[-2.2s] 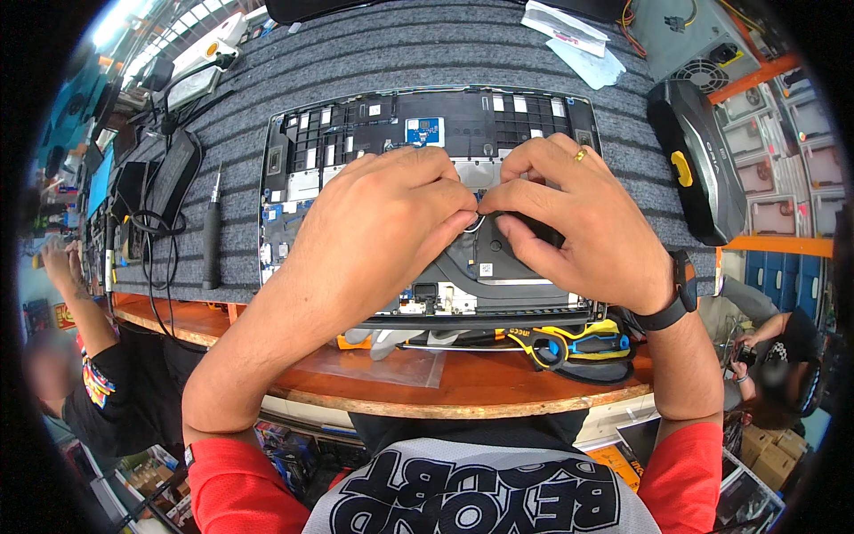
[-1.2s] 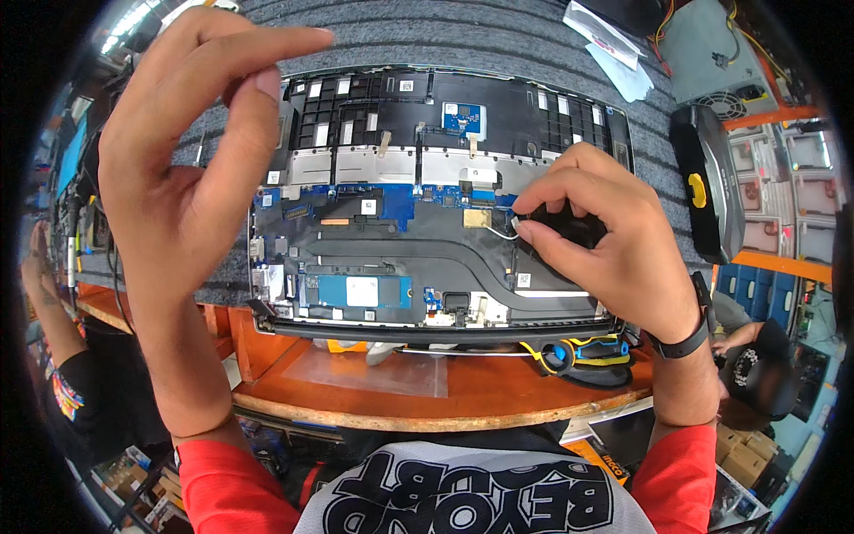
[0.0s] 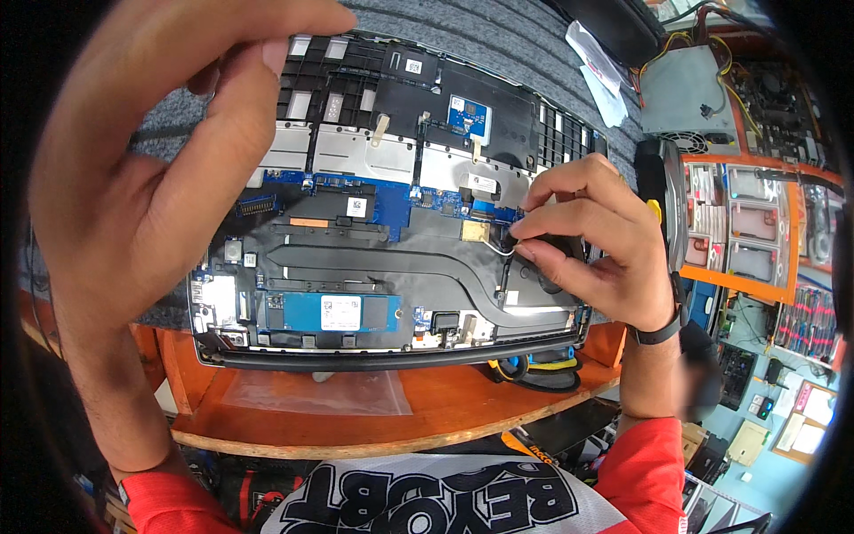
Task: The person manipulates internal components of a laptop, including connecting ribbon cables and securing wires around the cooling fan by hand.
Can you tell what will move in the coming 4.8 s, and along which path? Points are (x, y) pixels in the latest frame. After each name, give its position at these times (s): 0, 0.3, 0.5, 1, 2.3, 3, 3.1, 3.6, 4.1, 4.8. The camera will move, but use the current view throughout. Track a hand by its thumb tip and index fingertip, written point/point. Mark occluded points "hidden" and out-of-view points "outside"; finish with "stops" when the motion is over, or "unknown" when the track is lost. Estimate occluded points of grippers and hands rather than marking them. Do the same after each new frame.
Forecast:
left hand: (221, 71)/(296, 36) (221, 70)/(290, 38) (222, 68)/(297, 35) (221, 69)/(290, 37) (214, 80)/(276, 36) (211, 84)/(269, 42) (212, 85)/(269, 43) (209, 79)/(265, 43) (215, 81)/(275, 43) (219, 78)/(283, 45)

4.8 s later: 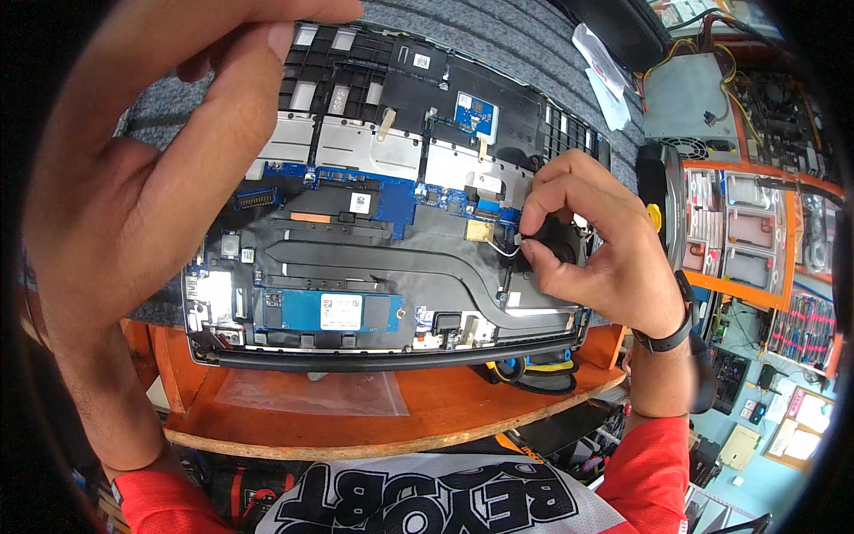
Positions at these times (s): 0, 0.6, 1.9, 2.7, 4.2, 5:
left hand: (227, 62)/(294, 32) (223, 64)/(293, 30) (474, 258)/(504, 221) (491, 243)/(501, 228) (420, 258)/(497, 230) (427, 256)/(496, 228)
right hand: (536, 250)/(537, 226) (531, 243)/(535, 223) (542, 213)/(544, 200) (543, 216)/(550, 202) (532, 239)/(534, 228) (539, 237)/(536, 221)

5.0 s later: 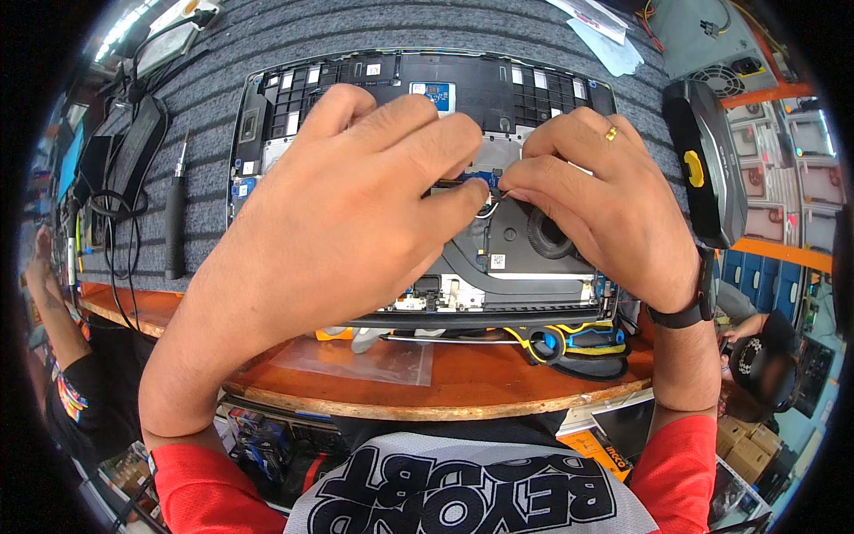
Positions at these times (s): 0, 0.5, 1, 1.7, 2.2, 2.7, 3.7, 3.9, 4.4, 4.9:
red and black fan cable: (502, 195) (498, 195) hidden hidden hidden hidden (513, 178) (512, 174) (512, 177) (508, 180)
left hand: (409, 229)/(469, 195) (281, 158)/(371, 90) (188, 121)/(212, 112) (219, 150)/(215, 166) (225, 151)/(219, 169) (217, 160)/(222, 172) (418, 242)/(500, 187) (420, 242)/(496, 189) (413, 250)/(487, 195) (413, 237)/(485, 192)
right hand: (534, 199)/(523, 183) (543, 213)/(519, 188) (542, 194)/(499, 169) (541, 193)/(509, 169) (532, 187)/(507, 169) (526, 189)/(508, 168) (549, 184)/(523, 163) (549, 185)/(528, 166) (546, 187)/(527, 166) (553, 187)/(532, 174)

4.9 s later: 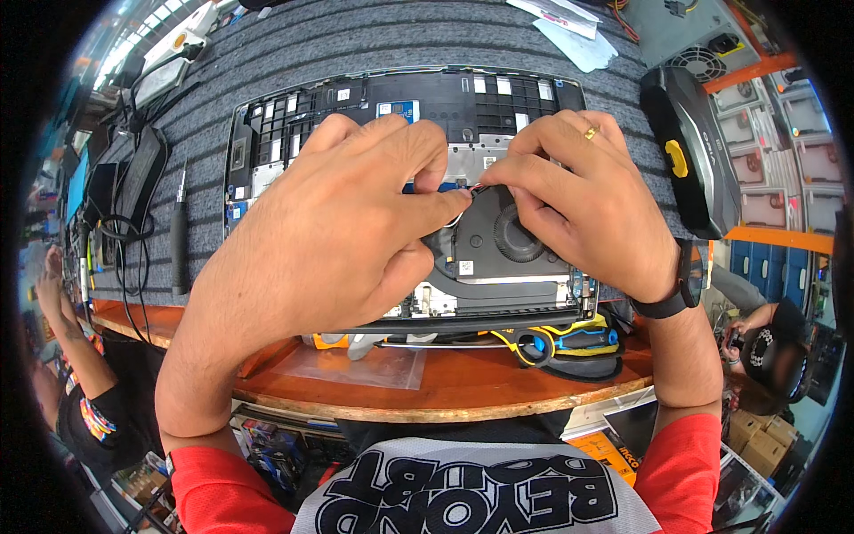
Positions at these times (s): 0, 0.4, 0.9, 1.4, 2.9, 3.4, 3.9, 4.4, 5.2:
red and black fan cable: (476, 188) (481, 186) (480, 186) (493, 179) (545, 187) (518, 180) (495, 182) (528, 177) (525, 184)
left hand: (388, 248)/(454, 202) (391, 244)/(457, 198) (395, 246)/(457, 197) (408, 242)/(467, 190) (450, 227)/(512, 184) (384, 239)/(452, 194) (384, 252)/(457, 202) (424, 227)/(498, 175) (195, 293)/(206, 247)
right hand: (526, 191)/(500, 180) (515, 191)/(500, 177) (517, 189)/(499, 178) (528, 183)/(506, 170) (608, 198)/(583, 192) (604, 193)/(571, 179) (570, 203)/(515, 178) (595, 186)/(556, 168) (616, 155)/(593, 119)

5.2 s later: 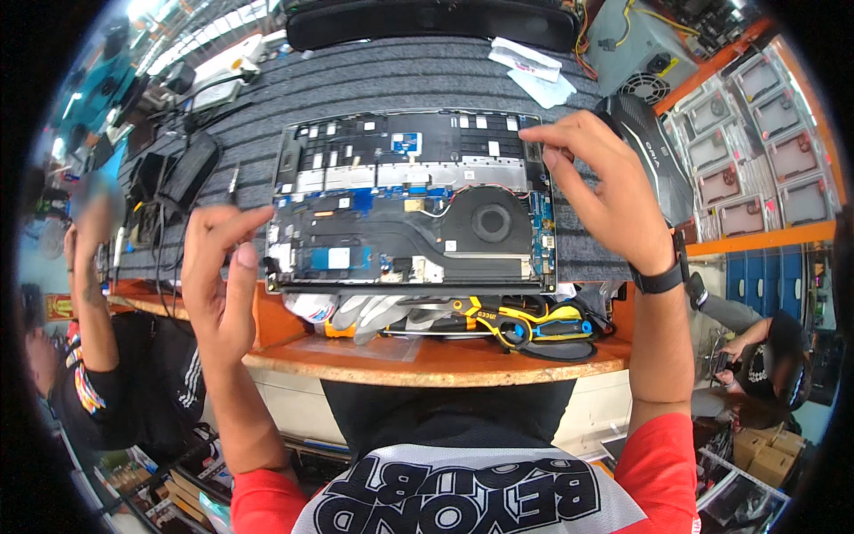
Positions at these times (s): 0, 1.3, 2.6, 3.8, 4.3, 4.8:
left hand: (248, 244)/(263, 214) (281, 294)/(277, 307) (271, 279)/(283, 264) (286, 283)/(290, 254) (281, 277)/(287, 256) (280, 283)/(283, 262)
right hand: (553, 161)/(533, 137) (591, 294)/(606, 311) (342, 243)/(309, 244) (342, 250)/(317, 243) (341, 272)/(323, 264) (338, 269)/(320, 259)

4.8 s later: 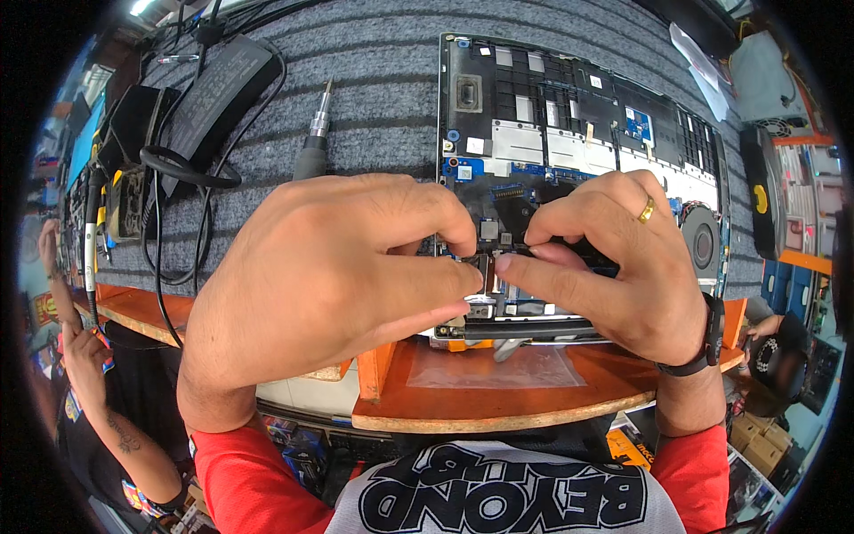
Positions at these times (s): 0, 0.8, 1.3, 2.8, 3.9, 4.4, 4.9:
left hand: (445, 313)/(460, 280) (438, 324)/(458, 287) (429, 304)/(454, 279) (460, 272)/(431, 268) (465, 273)/(432, 269) (465, 273)/(429, 265) (462, 269)/(420, 260)

